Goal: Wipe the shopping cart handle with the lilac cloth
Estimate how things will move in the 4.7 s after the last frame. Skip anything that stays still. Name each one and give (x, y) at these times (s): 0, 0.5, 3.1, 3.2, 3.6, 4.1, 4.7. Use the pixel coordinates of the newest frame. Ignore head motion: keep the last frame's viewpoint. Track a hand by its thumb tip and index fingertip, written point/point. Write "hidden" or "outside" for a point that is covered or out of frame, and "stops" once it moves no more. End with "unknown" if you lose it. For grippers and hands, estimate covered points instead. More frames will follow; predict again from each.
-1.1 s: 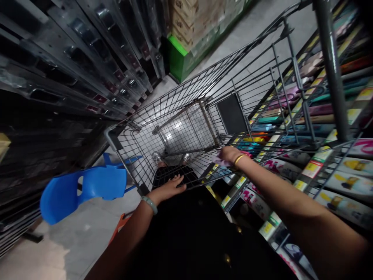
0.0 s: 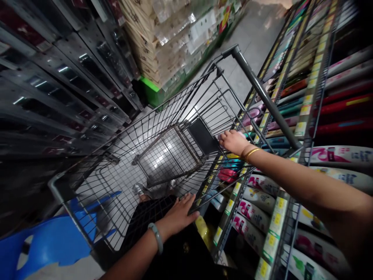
black wire shopping cart: (166, 156) (160, 160) (179, 155) (179, 155) (175, 159) (174, 157) (174, 153)
lilac cloth: (238, 135) (226, 126) hidden hidden (117, 156) (84, 183) (116, 164)
left hand: (198, 212)/(194, 195) (198, 216)/(195, 199) (133, 132)/(131, 134) (130, 133)/(129, 136) (117, 143)/(121, 143) (105, 150)/(110, 150) (108, 147)/(109, 149)
right hand: (221, 140)/(222, 140) (208, 129)/(208, 128) unknown

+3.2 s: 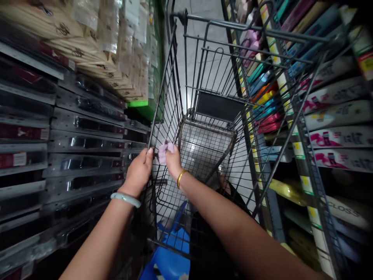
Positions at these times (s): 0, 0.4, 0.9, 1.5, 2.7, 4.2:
black wire shopping cart: (210, 136) (208, 142) (206, 141) (204, 138) (203, 127) (207, 134)
lilac cloth: hidden (160, 176) (155, 212) (165, 182) (180, 134) hidden
left hand: (153, 149)/(155, 153) (150, 164)/(154, 163) (147, 177)/(151, 174) (147, 174)/(149, 175) (152, 144)/(149, 151) (152, 147)/(144, 147)

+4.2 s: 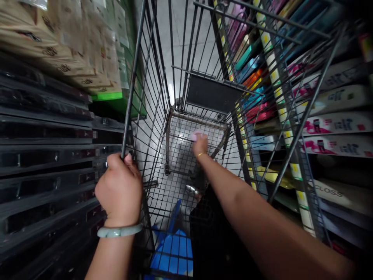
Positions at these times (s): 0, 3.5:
black wire shopping cart: (201, 132) (210, 145)
left hand: (129, 159)/(118, 159) (135, 165)/(132, 160)

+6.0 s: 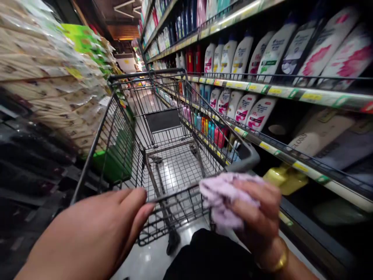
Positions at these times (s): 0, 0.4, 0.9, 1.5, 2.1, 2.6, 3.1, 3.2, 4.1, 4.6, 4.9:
black wire shopping cart: (166, 152) (127, 181) (151, 174) (161, 156) (177, 166) (198, 172) (201, 183) (212, 188) (245, 251) (201, 257) (181, 250)
lilac cloth: (227, 198) (243, 179) (240, 179) (229, 183) (253, 172) (285, 186) (279, 201) (321, 197) (327, 247) outside outside
left hand: (145, 214)/(126, 222) (145, 215)/(136, 207) (160, 200)/(148, 193) (186, 186)/(165, 182) (248, 186)/(222, 178) (272, 207)/(235, 182) (293, 222)/(233, 203) (333, 246)/(257, 204) unknown
right hand: (216, 212)/(210, 213) (236, 187)/(240, 177) (236, 185)/(247, 171) (226, 188)/(232, 176) (245, 184)/(256, 170) (277, 193)/(290, 175) (276, 206)/(286, 188) (307, 216)/(331, 198) (326, 254)/(323, 228) outside/(359, 268) outside/(334, 271)

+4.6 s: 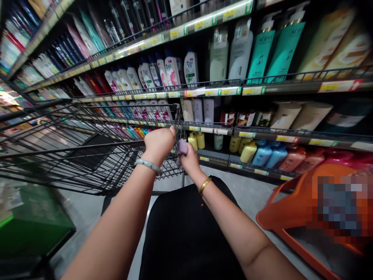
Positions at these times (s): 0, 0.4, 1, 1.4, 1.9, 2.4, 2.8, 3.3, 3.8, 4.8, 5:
black wire shopping cart: (102, 148) (93, 147) (76, 152) (74, 155) (77, 152) (77, 155) (78, 159) (73, 163) (75, 165) (76, 165) (69, 166)
lilac cloth: (182, 149) (184, 160) (172, 145) (156, 152) (153, 150) (154, 158) (153, 167) (143, 166) (134, 167) (115, 176) (95, 167)
left hand: (173, 129)/(168, 136) (152, 129)/(149, 138) (148, 139)/(140, 149) (143, 140)/(144, 143) (138, 139)/(137, 145) (139, 140)/(139, 144) (137, 142)/(139, 144) (113, 145)/(116, 149) (109, 144)/(114, 147) (81, 149)/(87, 157) (79, 153)/(86, 159)
right hand: (181, 155)/(181, 144) (184, 161)/(184, 152) (171, 153)/(169, 143) (160, 158)/(153, 155) (156, 157)/(154, 153) (152, 169)/(151, 166) (149, 177)/(147, 173) (133, 177)/(134, 175) (126, 178)/(126, 176) (106, 189)/(110, 186) (93, 181)/(97, 177)

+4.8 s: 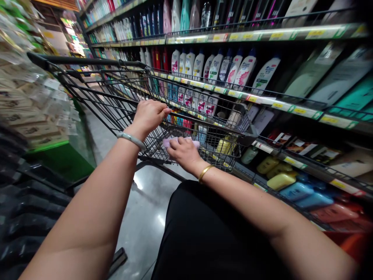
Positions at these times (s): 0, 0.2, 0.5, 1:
black wire shopping cart: (157, 121) (155, 119) (147, 122) (127, 124)
lilac cloth: (178, 144) (174, 128) (177, 147) (170, 141)
left hand: (169, 109)/(165, 117) (169, 111)/(165, 118) (168, 114)/(163, 122) (163, 116)/(157, 123)
right hand: (170, 151)/(169, 151) (172, 139)/(170, 138) (172, 154)/(171, 153) (166, 148)/(164, 146)

